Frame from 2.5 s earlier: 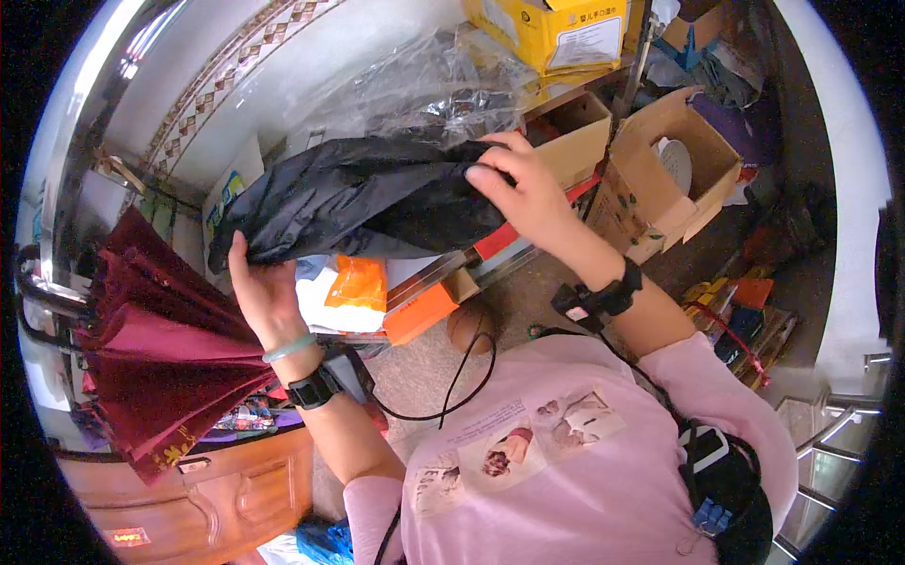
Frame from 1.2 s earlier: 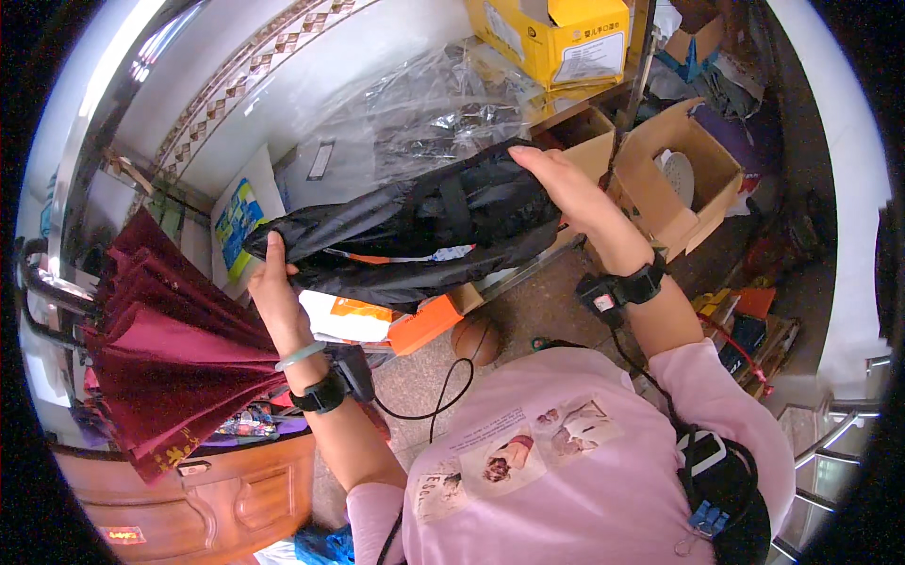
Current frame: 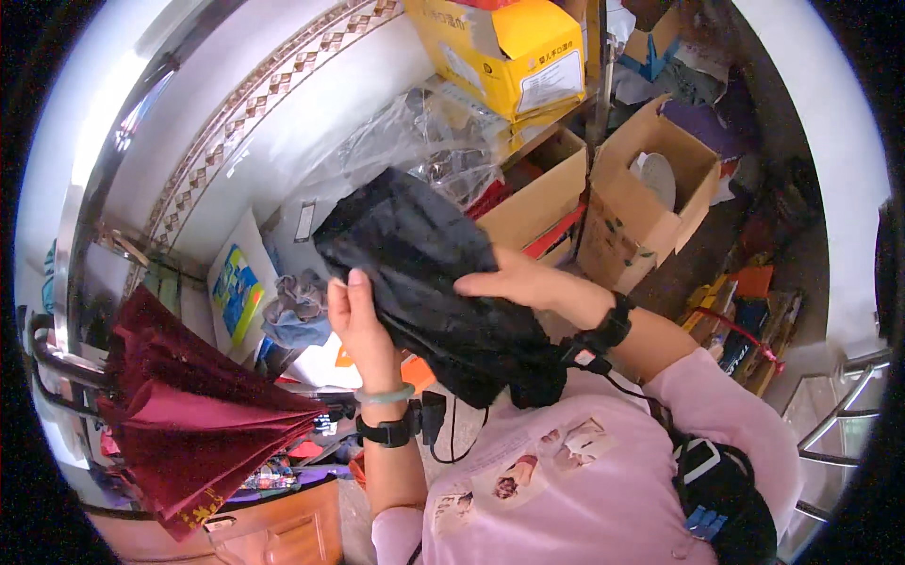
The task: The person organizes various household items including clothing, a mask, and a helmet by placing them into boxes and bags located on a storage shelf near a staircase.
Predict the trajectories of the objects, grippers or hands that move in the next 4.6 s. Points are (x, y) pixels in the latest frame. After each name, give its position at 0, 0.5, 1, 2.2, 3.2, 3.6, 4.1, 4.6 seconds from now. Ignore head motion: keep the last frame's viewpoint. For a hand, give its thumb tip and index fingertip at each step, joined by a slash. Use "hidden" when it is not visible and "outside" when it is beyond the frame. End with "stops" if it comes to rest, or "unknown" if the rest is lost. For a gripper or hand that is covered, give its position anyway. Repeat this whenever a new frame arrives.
black folded garment: (431, 282) (606, 188) (562, 183) (487, 290) (458, 291) (448, 278) (428, 262) (402, 246)
clear plastic bag with a label: (339, 177) (339, 177) (367, 198) (329, 235) (360, 212) (357, 194) (358, 205) (361, 204)
left hand: (354, 273)/(360, 266) (432, 130)/(387, 103) (360, 202)/(359, 180) (411, 229)/(409, 218) (449, 241)/(452, 230) (435, 241)/(435, 229) (380, 288)/(351, 266) (381, 294)/(351, 263)
right hand: (455, 292)/(437, 258) (637, 189)/(633, 169) (602, 175)/(594, 152) (463, 261)/(446, 221) (449, 237)/(438, 247) (437, 202)/(429, 195) (432, 177)/(421, 183) (376, 166)/(377, 154)

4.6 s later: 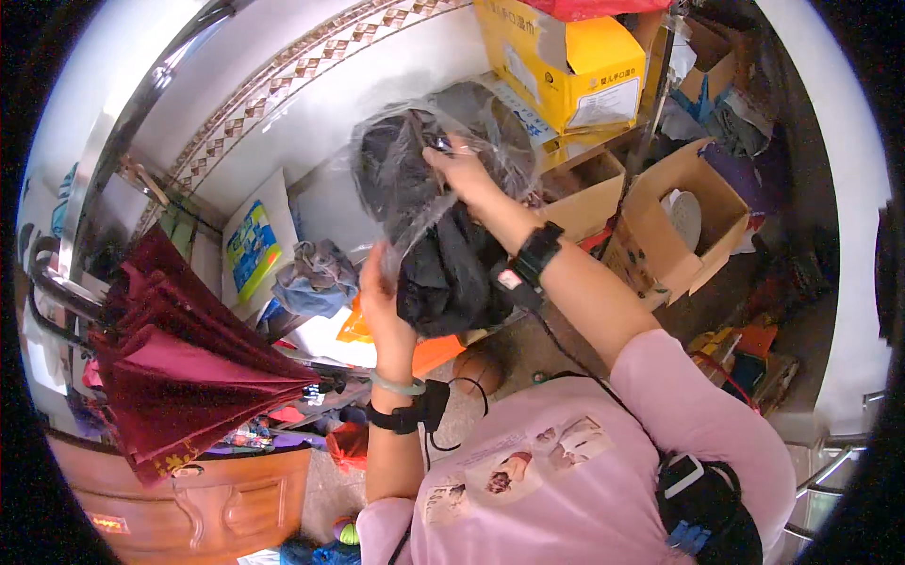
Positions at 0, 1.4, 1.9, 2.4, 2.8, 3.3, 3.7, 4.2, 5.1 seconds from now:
black folded garment: (431, 233) (427, 217) (401, 201) (404, 216) (407, 231) (368, 264) (324, 281) (327, 180) (470, 177)
clear plastic bag with a label: (403, 184) (407, 194) (395, 200) (400, 211) (406, 218) (373, 245) (324, 268) (315, 178) (467, 170)
plastic-wrapped black clothing: (488, 127) (488, 127) (488, 127) (488, 127) (481, 134) (488, 158) (482, 158) (465, 163) (520, 199)
left hand: (402, 277)/(379, 240) (396, 284)/(399, 248) (404, 279)/(406, 249) (394, 288)/(397, 289) (379, 280)/(387, 283) (324, 310)/(309, 270) (284, 310)/(277, 310) (260, 165)/(249, 126) (450, 232)/(430, 208)
right hand: (423, 148)/(424, 137) (466, 239)/(489, 221) (440, 206)/(451, 181) (489, 288)/(470, 281) (511, 160)/(515, 163) (556, 188)/(551, 175) (539, 143)/(531, 144) (485, 120)/(484, 125) (505, 157)/(508, 142)

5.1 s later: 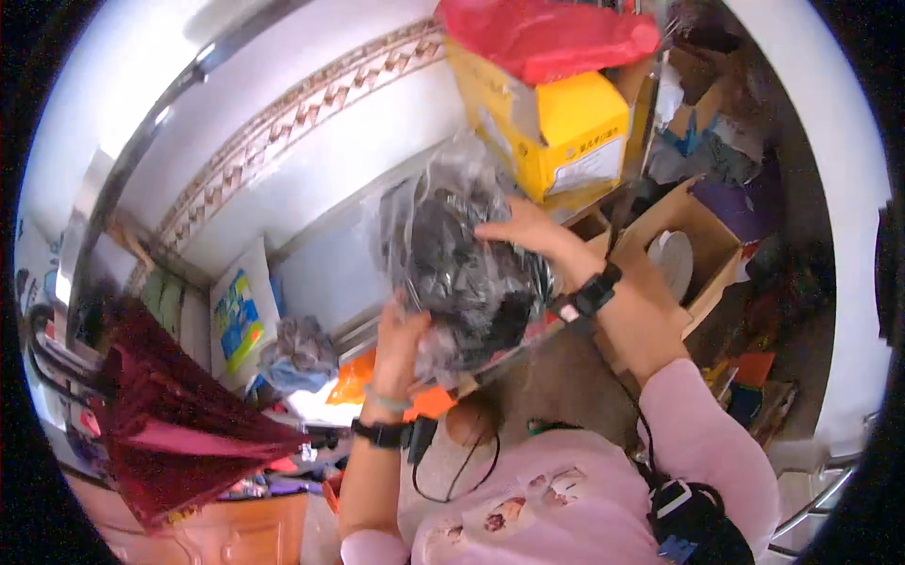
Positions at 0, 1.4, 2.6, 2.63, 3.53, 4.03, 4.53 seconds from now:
black folded garment: (445, 254) (409, 294) (443, 336) (437, 336) (134, 472) hidden hidden
clear plastic bag with a label: (441, 247) (406, 304) (436, 345) (429, 345) (140, 487) hidden hidden
plastic-wrapped black clothing: (495, 282) (394, 306) (443, 352) (435, 351) (136, 481) hidden (43, 203)
left hand: (425, 315)/(406, 287) (421, 359)/(428, 330) (440, 462)/(403, 403) (439, 462)/(400, 404) outside/(204, 563) unknown
right hand: (480, 232)/(485, 211) (458, 359)/(412, 319) (449, 332)/(450, 293) (438, 332)/(441, 292) (420, 434)/(400, 404) (462, 433)/(445, 409) (491, 427)/(477, 405)

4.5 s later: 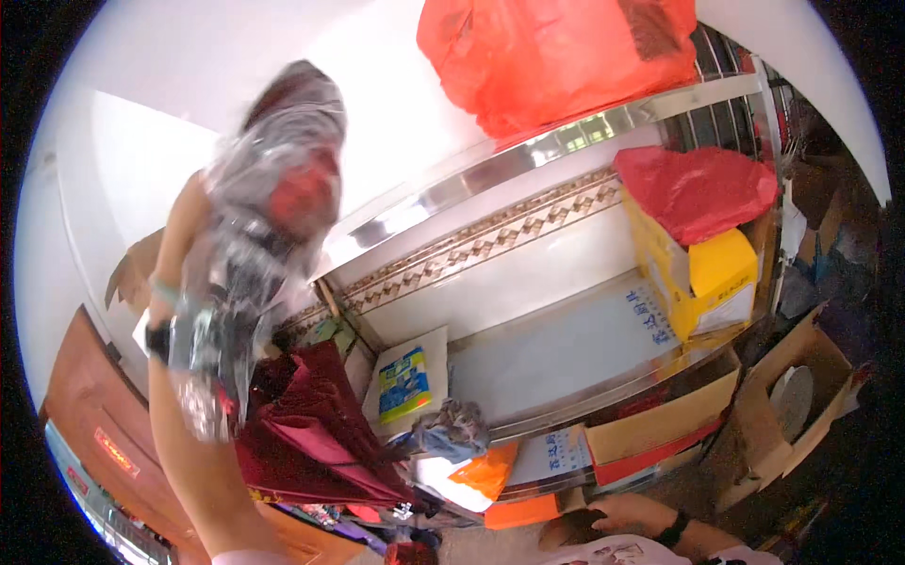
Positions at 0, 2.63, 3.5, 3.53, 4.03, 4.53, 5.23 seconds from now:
black folded garment: (269, 226) hidden (440, 130) stops
clear plastic bag with a label: (262, 247) hidden (423, 123) stops
plastic-wrapped black clothing: (280, 219) hidden (461, 141) stops
teal folding umbrella: (254, 266) (254, 266) (254, 266) (254, 266) (254, 266) (268, 250) (252, 269)
left hand: (194, 206)/(198, 176) (347, 438)/(322, 399) (230, 522)/(227, 511) (229, 522)/(227, 511) (245, 560)/(243, 553) (178, 478)/(176, 468) (197, 321)/(199, 308)
right hand: (592, 529)/(588, 509) (639, 529)/(635, 516) (252, 314)/(252, 291) (241, 296)/(242, 274) (266, 237)/(268, 219) (275, 248)/(283, 223) (260, 272)/(275, 236)

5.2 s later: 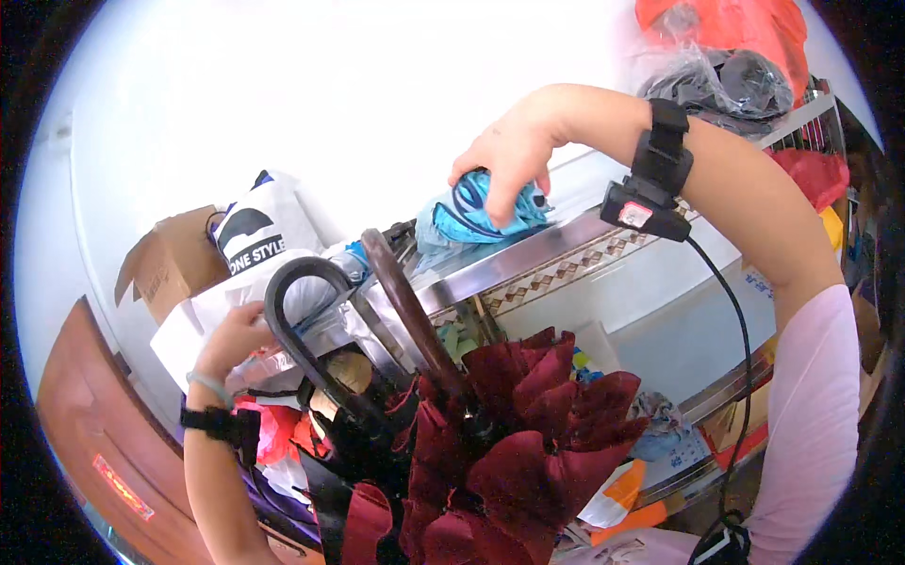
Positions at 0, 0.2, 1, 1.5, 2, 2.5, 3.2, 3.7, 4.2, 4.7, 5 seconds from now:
teal folding umbrella: (481, 212) (472, 156) (429, 243) (421, 236) (406, 257) stops
grey folding umbrella: (314, 287) (298, 266) (362, 224) (348, 262) stops
white mailer bag: (240, 299) (240, 299) (240, 299) (240, 299) (240, 299) (227, 307) (201, 241) (208, 412) (286, 506) (314, 532) (319, 535)
left hand: (276, 324)/(275, 307) (239, 289)/(243, 275) (346, 241)/(327, 225) (258, 286)/(247, 234) (209, 378)/(199, 360) (282, 375)/(249, 345) (275, 376)/(245, 343) (264, 443)/(259, 422) (353, 510)/(330, 487) (378, 528)/(353, 503) (385, 528)/(361, 503)
right hand: (492, 218)/(475, 183) (455, 139)/(475, 131) (401, 244)/(425, 226) (414, 241)/(405, 203) (395, 207)/(380, 159) (275, 293)/(254, 251) (209, 161)/(219, 139) (200, 402)/(213, 365) (246, 486)/(252, 471) (280, 518)/(245, 501) (274, 525)/(237, 510)

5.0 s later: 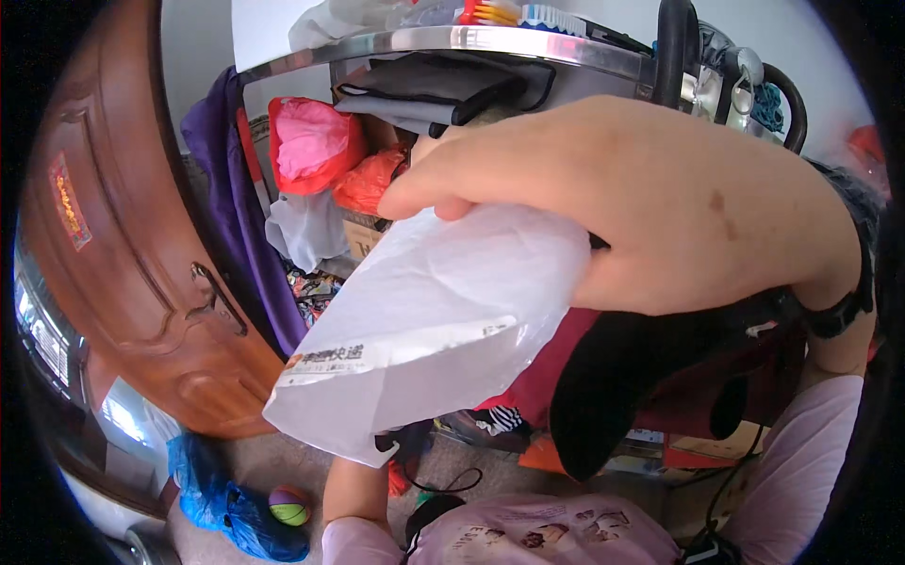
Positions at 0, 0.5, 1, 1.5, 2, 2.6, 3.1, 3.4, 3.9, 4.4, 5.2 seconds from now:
white mailer bag: (431, 325) (355, 265) outside hidden outside outside outside outside outside hidden outside
blue and orange scrub brushes: (523, 16) (523, 16) (523, 16) (523, 16) (523, 16) (551, 31) (537, 12) outside outside (602, 8) (609, 29)
left hand: (475, 343)/(446, 292) (437, 305)/(422, 256) (358, 169)/(360, 124) (469, 9)/outside (534, 20)/outside (549, 36)/(537, 17) (543, 27)/(512, 6) outside outside (598, 19)/outside (452, 8)/outside
right hand: (506, 276)/(388, 200) (462, 247)/(381, 188) outside outside outside outside outside outside outside unknown

